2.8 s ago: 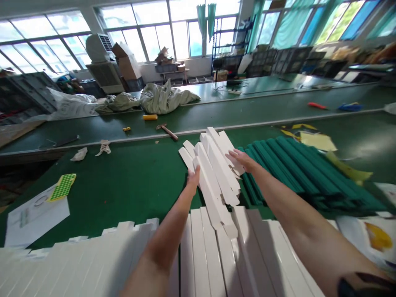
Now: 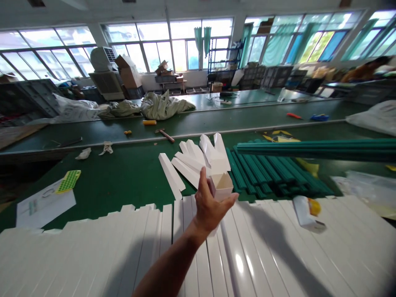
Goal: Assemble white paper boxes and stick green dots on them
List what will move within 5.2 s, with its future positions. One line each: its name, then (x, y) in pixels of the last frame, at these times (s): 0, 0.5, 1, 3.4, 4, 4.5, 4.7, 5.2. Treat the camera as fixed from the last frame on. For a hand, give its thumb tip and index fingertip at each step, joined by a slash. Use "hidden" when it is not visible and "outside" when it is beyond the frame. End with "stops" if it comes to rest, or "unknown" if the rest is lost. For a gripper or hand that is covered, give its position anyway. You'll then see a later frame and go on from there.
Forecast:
long white paper box: (218, 196) (227, 205) (237, 212) (214, 208) (215, 209) (216, 206) (219, 204) (230, 206)
left hand: (233, 194)/(206, 169) (246, 201)/(220, 176) (254, 211)/(223, 184) (213, 185)/(219, 174) (214, 191)/(224, 180) (216, 191)/(228, 180) (217, 191)/(231, 180) (224, 194)/(242, 184)

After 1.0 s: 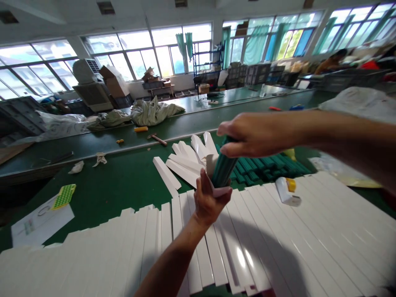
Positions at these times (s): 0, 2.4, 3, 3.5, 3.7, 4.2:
long white paper box: (217, 191) (199, 191) (200, 192) (201, 190) (203, 188) (211, 186)
left hand: (232, 189)/(204, 170) (196, 172)/(200, 163) (197, 177)/(205, 167) (199, 177)/(208, 167) (200, 177)/(210, 166) (207, 179)/(218, 168)

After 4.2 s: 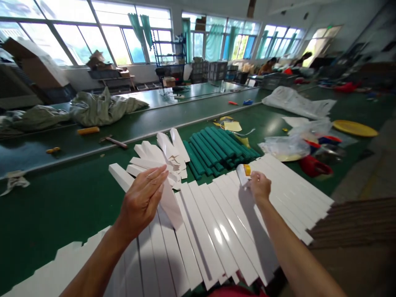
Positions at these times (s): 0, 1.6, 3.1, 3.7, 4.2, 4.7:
long white paper box: (166, 198) (152, 213) (154, 199) (155, 205) (132, 248) (122, 290)
left hand: (162, 189)/(173, 174) (158, 187)/(164, 174) (165, 190)/(150, 170) (160, 198)/(164, 176) (137, 192)/(121, 182) (127, 221)/(119, 212)

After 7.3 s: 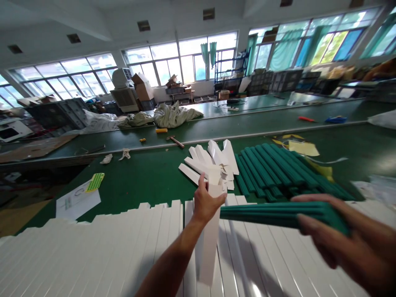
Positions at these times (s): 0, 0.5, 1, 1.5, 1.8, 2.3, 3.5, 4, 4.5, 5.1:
long white paper box: (211, 227) (224, 216) (251, 224) (231, 205) (232, 200) (223, 198) (229, 196) (239, 195) (252, 192) (245, 198)
bundle of green rods: (282, 214) (260, 206) (243, 199) (228, 193) hidden hidden hidden hidden hidden hidden
left hand: (225, 194)/(205, 174) (241, 198)/(210, 171) (253, 208)/(227, 182) (239, 201)/(219, 185) (233, 202)/(224, 184) (216, 189)/(219, 178) (221, 192)/(229, 179) (221, 193)/(234, 180) (220, 190)/(235, 177) (218, 192)/(232, 179)

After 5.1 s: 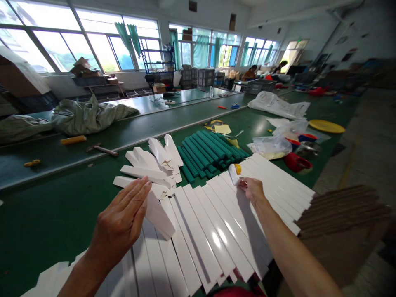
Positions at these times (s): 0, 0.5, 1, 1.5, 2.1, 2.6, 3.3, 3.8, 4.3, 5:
long white paper box: (155, 210) (151, 212) (141, 223) (141, 221) (140, 221) (123, 244) (134, 265) (132, 255) hidden hidden
long white paper box: hidden hidden hidden hidden hidden hidden (139, 188) (137, 188) (157, 178) (145, 185)
left hand: (145, 204)/(153, 184) (145, 200)/(152, 182) (144, 195)/(151, 182) (151, 195)/(136, 174) (149, 199)/(151, 183) (142, 189)/(125, 177) (138, 215)/(134, 204) (148, 192)/(153, 185) (162, 189)/(152, 172) (160, 180)/(132, 168)
right hand: (243, 174)/(242, 175) (237, 182)/(243, 186) (223, 186)/(228, 188) (147, 187)/(158, 197) (143, 193)/(159, 199) (146, 233)/(155, 225) (186, 183)/(190, 182) (190, 168)/(193, 170) (154, 207)/(152, 190) (216, 153)/(219, 150)

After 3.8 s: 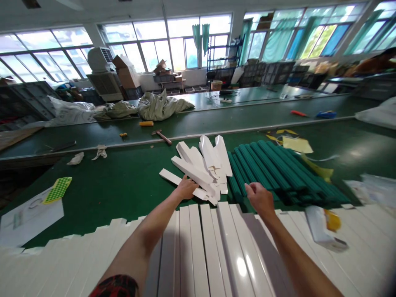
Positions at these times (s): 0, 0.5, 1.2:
long white paper box: (184, 185) (217, 194) (204, 198)
left hand: (194, 193)/(199, 188) (224, 214)/(215, 186) (219, 198)/(193, 172)
right hand: (247, 188)/(250, 190) (204, 223)/(205, 201) (291, 180)/(297, 178)

